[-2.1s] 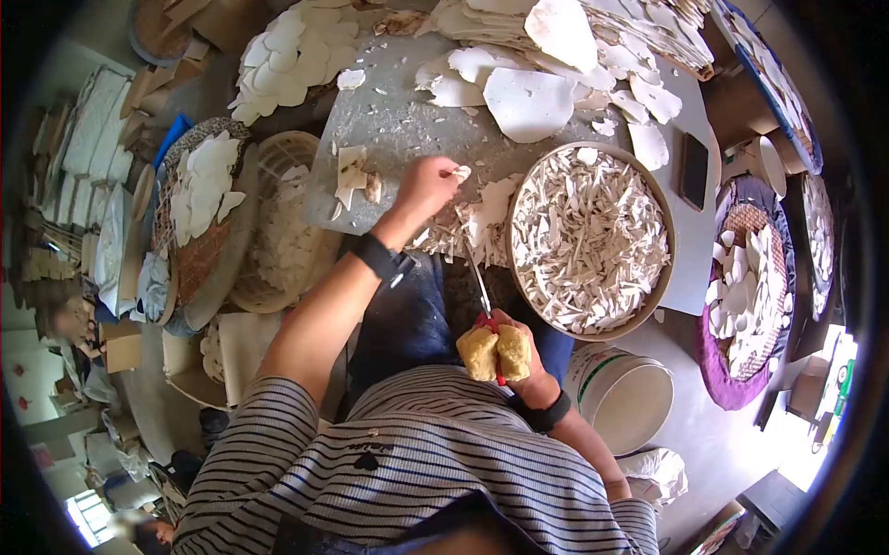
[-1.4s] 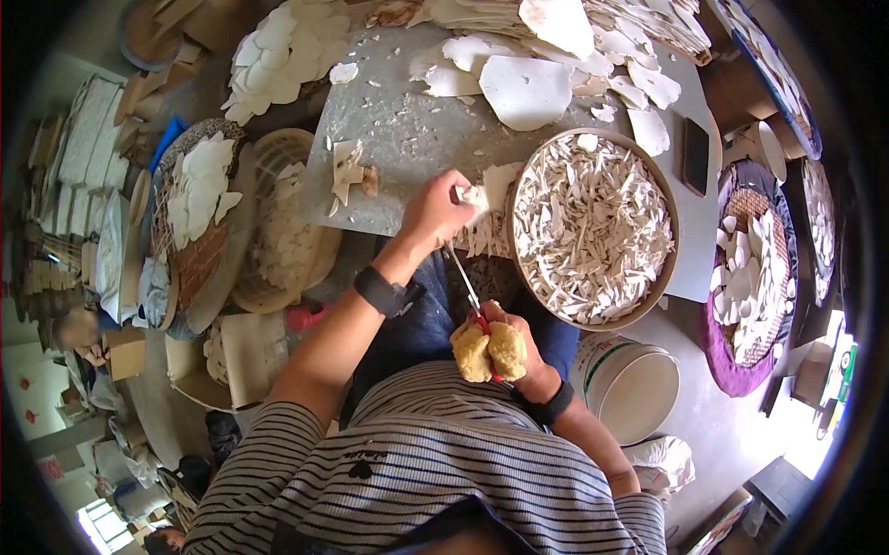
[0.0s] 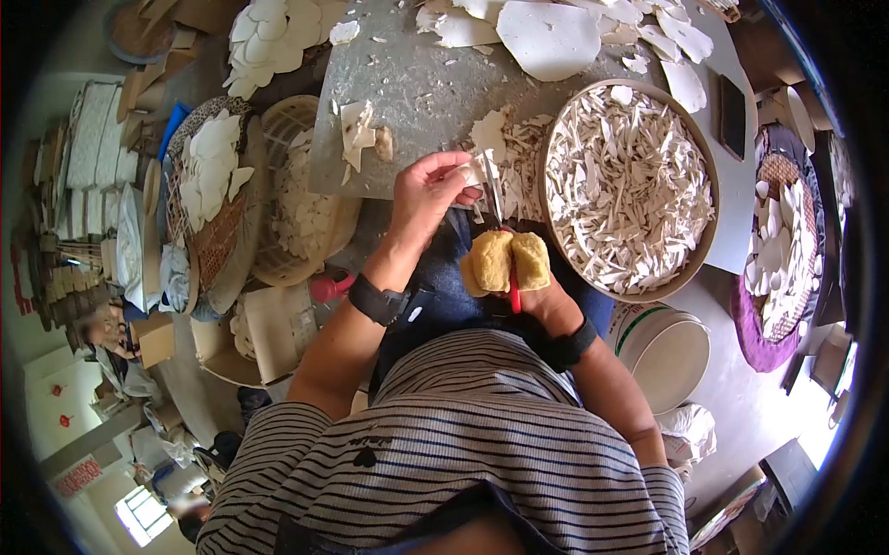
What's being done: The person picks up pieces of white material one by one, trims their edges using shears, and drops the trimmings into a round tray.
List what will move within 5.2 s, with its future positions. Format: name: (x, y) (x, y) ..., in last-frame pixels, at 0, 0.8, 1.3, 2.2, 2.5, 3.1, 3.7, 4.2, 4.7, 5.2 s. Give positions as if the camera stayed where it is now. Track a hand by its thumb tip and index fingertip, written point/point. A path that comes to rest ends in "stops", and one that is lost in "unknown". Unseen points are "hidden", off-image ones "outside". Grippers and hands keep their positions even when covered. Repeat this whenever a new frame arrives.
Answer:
red shears with yellow padded handles: (504, 239) (469, 297) (526, 263) (515, 242) (516, 250) (515, 248) (514, 242) (511, 241) (504, 248) (503, 276)
tiny white fragment: (472, 172) (264, 197) hidden hidden hidden hidden hidden hidden hidden hidden
small jagged white piece: (489, 135) (489, 135) (510, 123) (495, 180) (502, 183) (500, 187) (501, 183) (502, 184) (493, 201) (312, 209)
left hand: (465, 171)/(464, 159) (353, 142)/(353, 130) (479, 131)/(471, 127) (463, 170)/(448, 147) (473, 174)/(463, 149) (473, 179)/(466, 156) (471, 178)/(447, 146) (473, 175)/(468, 146) (476, 188)/(475, 165) (318, 188)/(316, 163)
right hand: (479, 273)/(478, 244) (467, 328)/(468, 309) (517, 286)/(512, 272) (490, 275)/(493, 247) (515, 260)/(502, 248) (504, 271)/(492, 252) (493, 269)/(490, 248) (495, 270)/(489, 246) (487, 275)/(482, 254) (485, 317)/(491, 295)

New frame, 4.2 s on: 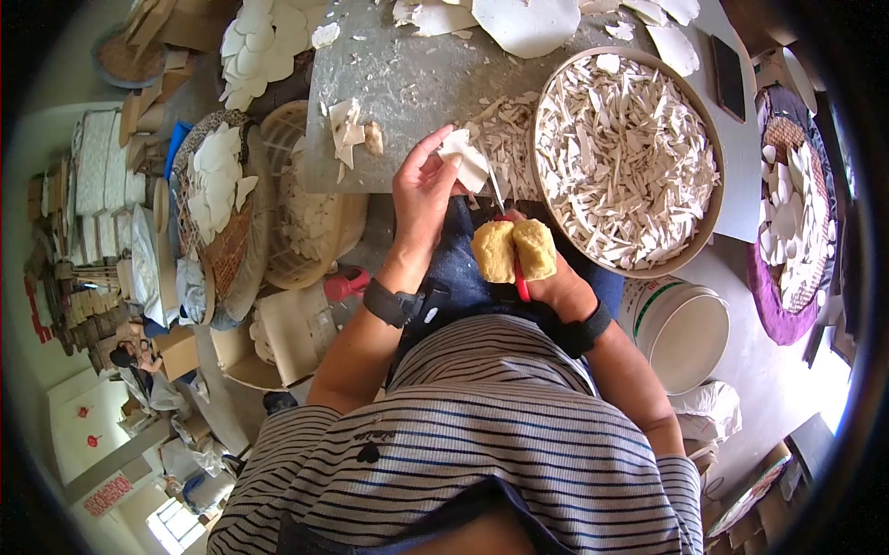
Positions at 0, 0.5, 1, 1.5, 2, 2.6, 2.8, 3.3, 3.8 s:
red shears with yellow padded handles: (507, 223) (501, 231) (500, 259) (487, 299) (508, 269) (517, 266) (518, 268) (521, 269) (518, 282)
small jagged white piece: (465, 161) (469, 176) (308, 187) hidden hidden hidden hidden hidden hidden
broad smooth white slice: (525, 19) (525, 19) (525, 19) (525, 19) (525, 19) (525, 19) (525, 19) (525, 19) (509, 0)
left hand: (458, 159)/(451, 131) (463, 172)/(462, 150) (309, 188)/(305, 165) (477, 236)/(485, 219) (401, 12)/outside (405, 55)/(414, 41) (411, 13)/(413, 1) (465, 41)/(455, 45) (457, 1)/(468, 11)
right hand: (493, 253)/(485, 230) (485, 260)/(478, 239) (484, 302)/(490, 280) (484, 319)/(481, 305) (501, 293)/(503, 291) (510, 293)/(514, 287) (512, 296)/(512, 284) (514, 297)/(516, 289) (513, 310)/(512, 296)

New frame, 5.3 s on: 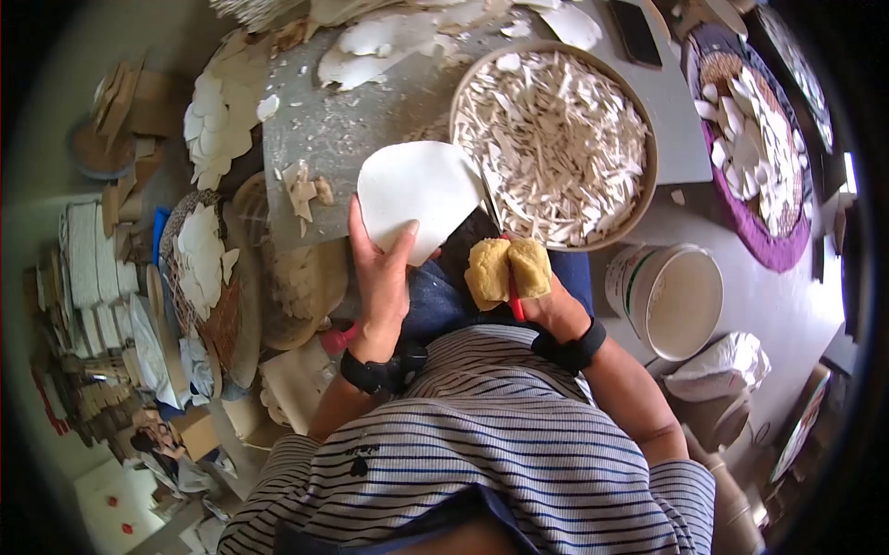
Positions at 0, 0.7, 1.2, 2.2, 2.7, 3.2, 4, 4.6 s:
broad smooth white slice: (418, 197) (434, 198) (427, 191) (430, 203) (429, 220) (422, 218) (416, 203) (418, 210)
left hand: (412, 227)/(365, 196) (420, 225)/(380, 179) (403, 215)/(370, 186) (402, 215)/(378, 180) (414, 232)/(383, 192) (402, 227)/(371, 179) (384, 203)/(368, 173) (390, 202)/(390, 172)
right hand: (497, 257)/(485, 249) (525, 247)/(508, 249) (522, 241)/(507, 242) (515, 245)/(506, 246) (511, 245)/(500, 246) (490, 275)/(483, 255) (513, 255)/(493, 244) (505, 260)/(486, 254)

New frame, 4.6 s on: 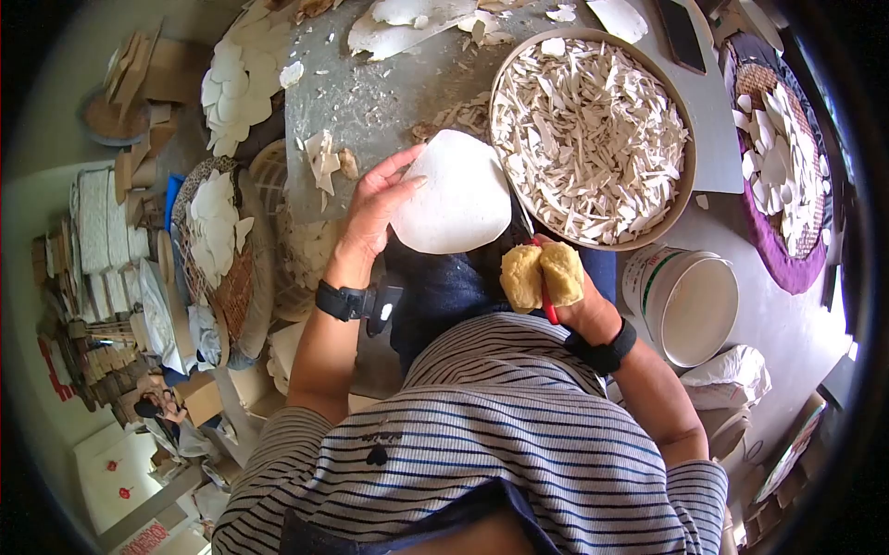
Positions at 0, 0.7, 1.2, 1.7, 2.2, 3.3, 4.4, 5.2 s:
red shears with yellow padded handles: (536, 246) (536, 240) (548, 235) (539, 249) (532, 254) (535, 266) (500, 243) (484, 240)
broad smooth white slice: (451, 193) (456, 209) (454, 193) (355, 148) (289, 130) hidden hidden hidden
large white slice with brown stain: hidden hidden hidden outside outside outside (388, 170) (388, 162)
left hand: (423, 183)/(424, 150) (433, 184)/(445, 155) (397, 191)/(415, 182) (327, 172)/(306, 127) (252, 157)/(261, 146) outside (347, 167)/(357, 122) (359, 177)/(341, 137)
right hand: (539, 254)/(519, 246) (519, 276)/(521, 256) (538, 291)/(534, 239) (522, 310)/(522, 250) (519, 308)/(515, 262) (528, 294)/(529, 273) (516, 273)/(490, 238) (477, 293)/(461, 258)

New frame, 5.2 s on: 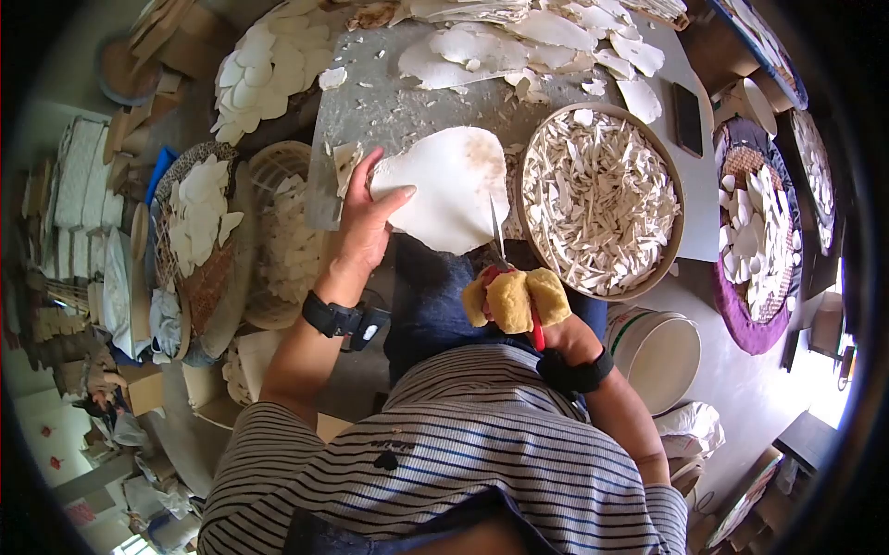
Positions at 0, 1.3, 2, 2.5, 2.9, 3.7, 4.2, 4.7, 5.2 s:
red shears with yellow padded handles: (507, 275) (506, 255) (500, 260) (501, 253) (503, 251) (506, 239) (512, 250) (527, 250) (530, 263)
large white slice with brown stain: (443, 187) (460, 158) (469, 163) (470, 156) (471, 158) (433, 134) (451, 169) (456, 197) (463, 192)
left hand: (410, 195)/(395, 152) (412, 169)/(413, 139) (435, 189)/(442, 187) (439, 181)/(445, 178) (439, 187)/(447, 181) (423, 156)/(414, 138) (442, 191)/(418, 158) (425, 218)/(406, 174) (431, 205)/(423, 165)
right hand: (494, 322)/(483, 288) (496, 292)/(493, 261) (496, 274)/(479, 265) (497, 282)/(480, 265) (514, 259)/(492, 256) (505, 250)/(491, 241) (510, 259)/(500, 254) (507, 286)/(501, 262) (514, 306)/(514, 276)

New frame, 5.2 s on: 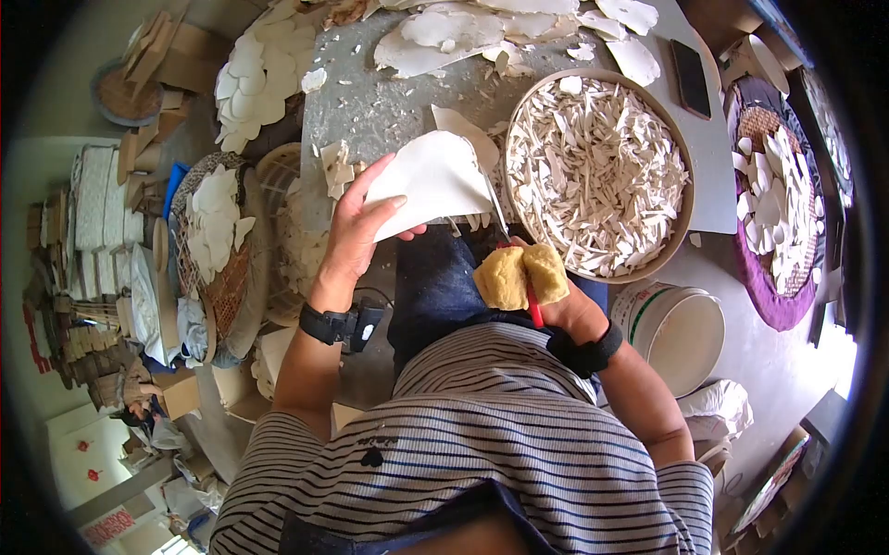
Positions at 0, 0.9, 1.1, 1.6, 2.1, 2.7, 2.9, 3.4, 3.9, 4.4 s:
red shears with yellow padded handles: (513, 250) (504, 245) (506, 242) (508, 238) (494, 249) (495, 250) (495, 245) (496, 241) (501, 237) (509, 239)
large white slice with brown stain: (431, 183) (437, 192) (444, 206) (437, 208) (411, 190) (420, 192) (434, 203) (442, 211) (442, 230) (437, 214)
left hand: (400, 200)/(393, 159) (410, 208)/(410, 172) (416, 217)/(420, 184) (406, 204)/(403, 171) (403, 197)/(366, 175) (413, 196)/(386, 156) (422, 205)/(401, 163) (431, 214)/(418, 172) (436, 229)/(440, 177) (404, 226)/(390, 192)
right hand: (497, 297)/(496, 265) (492, 279)/(480, 244) (492, 281)/(484, 241) (489, 273)/(490, 252) (484, 275)/(478, 255) (478, 288)/(475, 264) (479, 285)/(476, 266) (477, 276)/(477, 260) (485, 272)/(481, 249) (494, 273)/(484, 248)

